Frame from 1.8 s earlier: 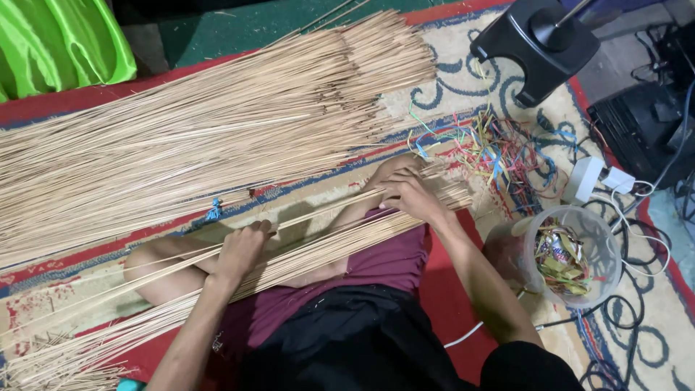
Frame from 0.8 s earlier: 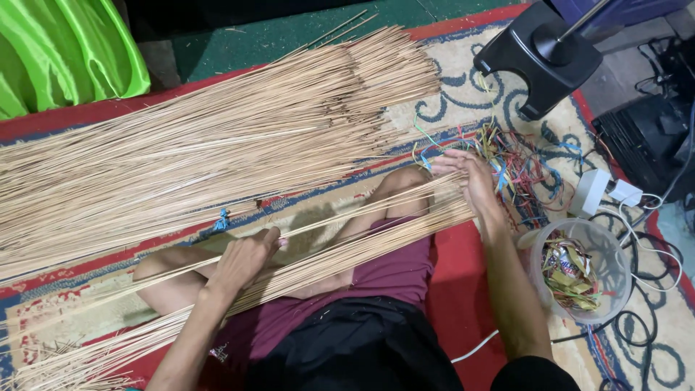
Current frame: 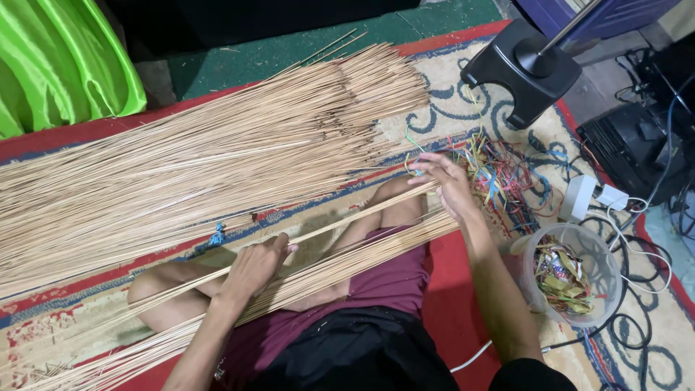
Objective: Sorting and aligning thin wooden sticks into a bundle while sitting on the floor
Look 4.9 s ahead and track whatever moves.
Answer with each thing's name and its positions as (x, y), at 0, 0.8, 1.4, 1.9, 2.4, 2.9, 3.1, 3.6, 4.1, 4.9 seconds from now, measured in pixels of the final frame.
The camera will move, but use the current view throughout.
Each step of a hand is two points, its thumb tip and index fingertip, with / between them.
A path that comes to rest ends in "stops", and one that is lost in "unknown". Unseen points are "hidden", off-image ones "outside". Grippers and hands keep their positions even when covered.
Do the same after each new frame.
small bunch of thin wooden sticks: (248, 261) (230, 273) stops
single thin wooden stick: hidden hidden hidden hidden (240, 171) (317, 172) (364, 169) (429, 167) (441, 175) (431, 186)
left hand: (289, 251)/(281, 254) (309, 253)/(303, 251) (296, 248)/(276, 234) (238, 173)/(232, 160) (209, 167)/(220, 167) (183, 200)/(206, 202) (201, 216)/(220, 210) (260, 215)/(275, 211) (253, 230)/(270, 226) (245, 225)/(254, 213)
right hand: (431, 167)/(422, 155) (362, 215)/(366, 209) (348, 189)/(349, 188) (295, 146)/(295, 144) (350, 144)/(350, 137) (379, 143)/(384, 131) (366, 156)/(362, 150) (360, 178)/(351, 183) (355, 187)/(348, 195) (345, 186)/(341, 189)

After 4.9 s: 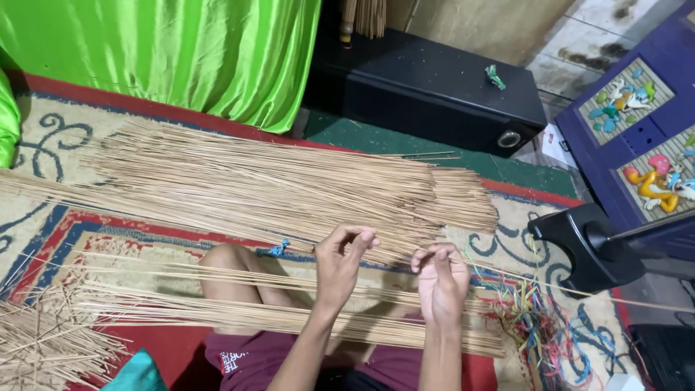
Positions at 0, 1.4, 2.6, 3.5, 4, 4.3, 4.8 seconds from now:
single thin wooden stick: (521, 278) (539, 314) (520, 301) (514, 310) (533, 300) (533, 297) (531, 251)
left hand: (370, 235)/(375, 231) (385, 250)/(394, 255) (370, 255)/(371, 270) (370, 264)/(373, 274) (375, 254)/(377, 267) (369, 250)/(373, 261) (386, 216)/(387, 224)
right hand: (440, 250)/(433, 252) (425, 265)/(435, 247) (419, 264)/(418, 248) (405, 270)/(402, 257) (399, 261)/(403, 248) (413, 257)/(414, 243) (421, 221)/(425, 207)

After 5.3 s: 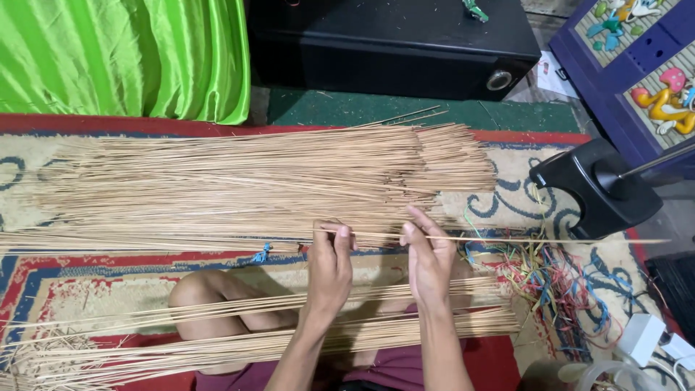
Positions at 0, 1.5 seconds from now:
single thin wooden stick: (494, 240) (462, 259)
left hand: (341, 231)/(351, 237) (320, 251)/(330, 259)
right hand: (406, 228)/(410, 207) (400, 247)/(399, 226)

